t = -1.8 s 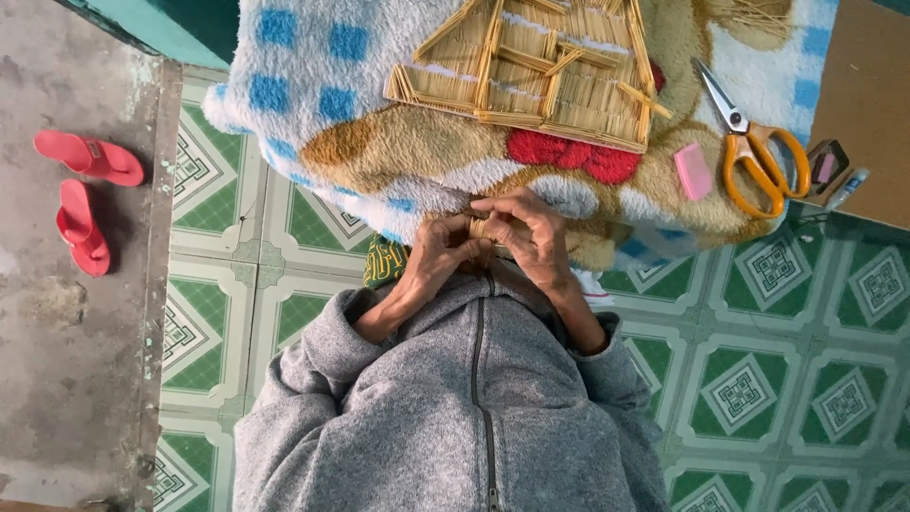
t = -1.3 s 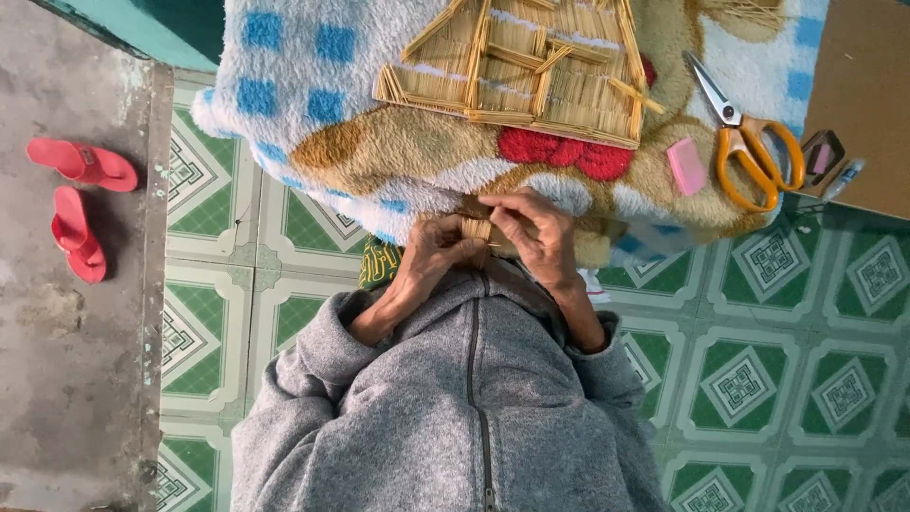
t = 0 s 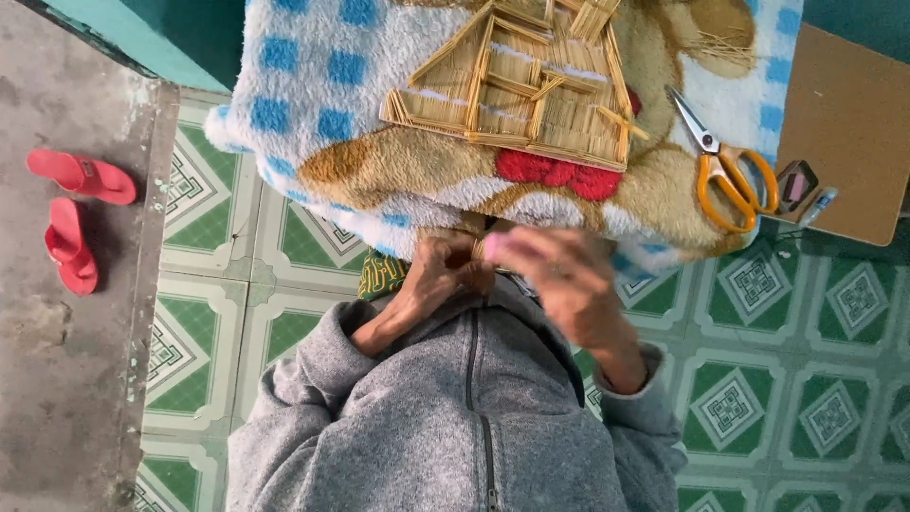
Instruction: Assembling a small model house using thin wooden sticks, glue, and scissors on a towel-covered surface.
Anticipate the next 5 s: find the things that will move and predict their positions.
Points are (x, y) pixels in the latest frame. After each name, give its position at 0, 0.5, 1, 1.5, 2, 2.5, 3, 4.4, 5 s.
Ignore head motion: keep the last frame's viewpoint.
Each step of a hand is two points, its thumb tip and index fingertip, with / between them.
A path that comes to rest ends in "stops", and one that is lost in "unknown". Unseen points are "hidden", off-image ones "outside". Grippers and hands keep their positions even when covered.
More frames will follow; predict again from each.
small bundle of wooden sticks: (479, 253) (486, 278) (484, 269) (483, 264) (464, 228) (465, 234) (486, 245) (485, 294) (484, 290)
pink rectangular block: (495, 249) (489, 258) (490, 250) (526, 230) (507, 266) (640, 204) (664, 181) stops
orange-handled scissors: (718, 159) (718, 159) (718, 159) (718, 159) (718, 159) (718, 159) (733, 156) (577, 304) (571, 300)
left hand: (494, 266)/(476, 277) (504, 273)/(477, 294) (503, 279)/(474, 296) (498, 277)/(473, 291) (479, 226)/(474, 241) (484, 239)/(478, 243) (508, 257)/(501, 255) (493, 308)/(476, 310) (486, 302)/(471, 304)
right hand: (524, 250)/(505, 239) (518, 257)/(496, 251) (516, 259)/(495, 251) (539, 256)/(515, 246) (526, 290)/(516, 275) (637, 216)/(645, 208) (733, 190)/(744, 170) (598, 335)/(602, 298) (598, 329)/(601, 294)

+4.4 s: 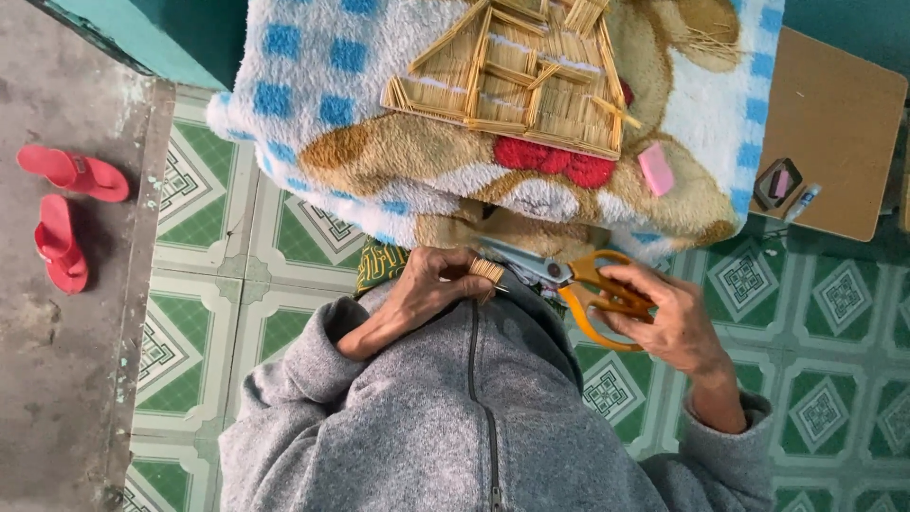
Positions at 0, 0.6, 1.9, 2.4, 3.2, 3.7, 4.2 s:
small bundle of wooden sticks: (485, 273) (483, 271) (476, 271) (475, 267) (490, 252) (476, 255) (476, 253)
pink rectangular block: (655, 169) (655, 169) (655, 169) (655, 169) (655, 169) (655, 166) (700, 135)
orange-handled scissors: (574, 280) (568, 277) (553, 277) (559, 273) (714, 151) (714, 134) (714, 134)
left hand: (492, 287)/(475, 290) (485, 282)/(470, 285) (485, 282)/(468, 289) (484, 279)/(457, 286) (513, 269)/(502, 269) (489, 268)/(482, 261) (491, 267)/(488, 258)
right hand: (595, 313)/(599, 276) (595, 307)/(597, 272) (584, 303)/(581, 267) (587, 298)/(585, 265) (723, 176)/(736, 158) (664, 175)/(684, 163) (703, 152)/(724, 140)

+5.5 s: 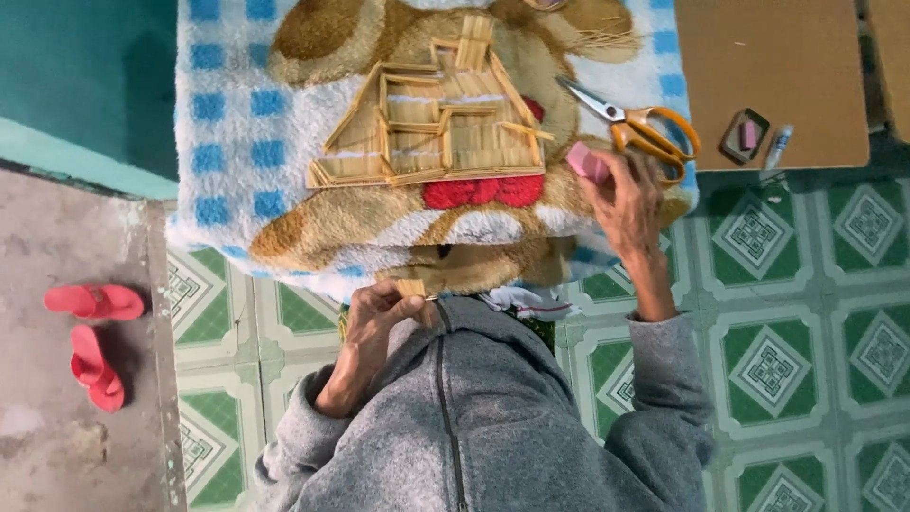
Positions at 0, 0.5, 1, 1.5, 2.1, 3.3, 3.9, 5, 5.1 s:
small bundle of wooden sticks: (412, 292) (428, 255) (560, 273) (585, 298) (588, 279) (586, 275) (590, 269) (590, 294) (592, 303)
pink rectangular block: (587, 162) (586, 166) (586, 166) (586, 166) (586, 166) (586, 166) (586, 166) (584, 142) (579, 138)
orange-handled scissors: (628, 122) (623, 121) (630, 121) (632, 114) (622, 127) (662, 116) (616, 105) stops
left hand: (437, 297)/(433, 293) (430, 269)/(430, 271) (552, 281)/(555, 273) (584, 301)/(581, 300) (591, 289)/(589, 292) (588, 281)/(586, 282) (592, 276)/(594, 278) (592, 290)/(583, 300) (596, 306)/(600, 312)
right hand: (584, 175)/(596, 155) (645, 117)/(649, 105) (686, 144)/(693, 135) (695, 118)/(701, 102) (671, 140)/(686, 110) (702, 126)/(714, 108) (668, 110)/(679, 91) (556, 100)/(561, 80) (546, 100)/(553, 73)

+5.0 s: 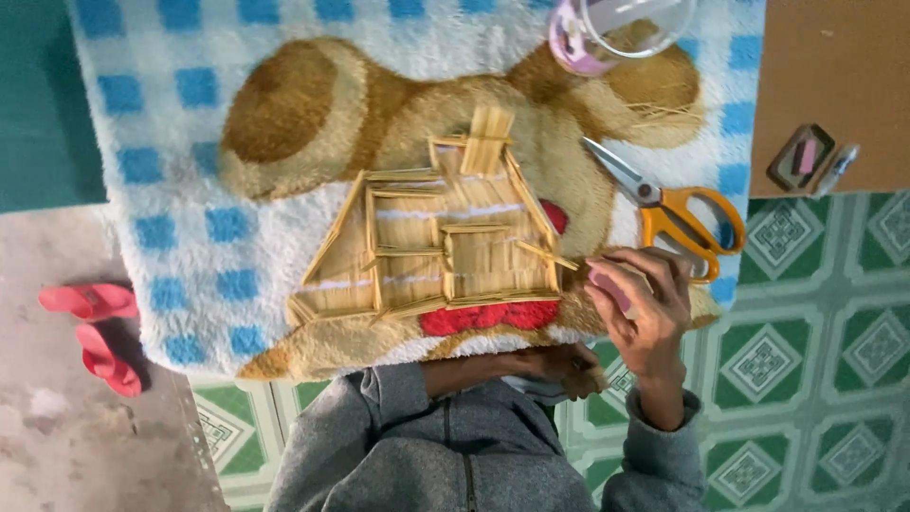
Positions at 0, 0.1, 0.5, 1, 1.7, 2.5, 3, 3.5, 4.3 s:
pink rectangular block: (610, 289) (605, 289) hidden hidden (607, 281) (609, 278) (616, 279) (611, 279) (598, 265)
left hand: (599, 375)/(588, 384) (601, 384)/(605, 388) (591, 379)/(594, 387) (596, 387)/(605, 375) (597, 386)/(596, 386) (599, 375)/(588, 380) (592, 369)/(584, 376) (588, 373)/(590, 368) (607, 380)/(598, 356)
right hand: (583, 282)/(591, 259) (570, 288)/(582, 252) (525, 299)/(534, 246) (541, 280)/(547, 244) (590, 273)/(595, 249) (609, 280)/(614, 262) (649, 287)/(655, 275) (616, 293)/(642, 267) (615, 276)/(631, 258)

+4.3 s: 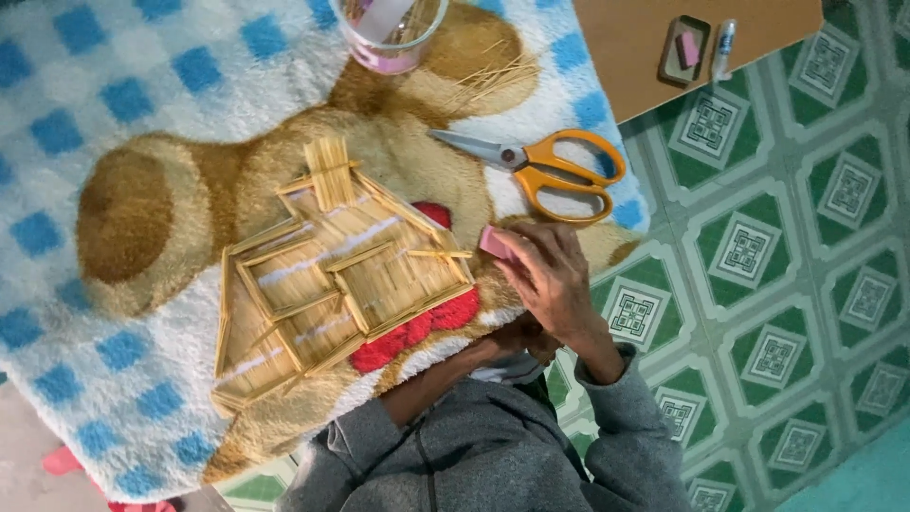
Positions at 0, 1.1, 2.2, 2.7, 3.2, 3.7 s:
small bundle of wooden sticks: hidden (571, 333) (562, 329) (556, 328) stops
left hand: (567, 341)/(559, 319) (578, 343)/(568, 340) (564, 335)/(555, 324) (570, 333)/(554, 314) (554, 319)/(552, 314) (555, 322)/(557, 330)
right hand: (497, 255)/(499, 234) (583, 346)/(586, 343) (580, 339)/(582, 344) (573, 331)/(575, 336) (569, 326)/(574, 334) (564, 324)/(568, 332)

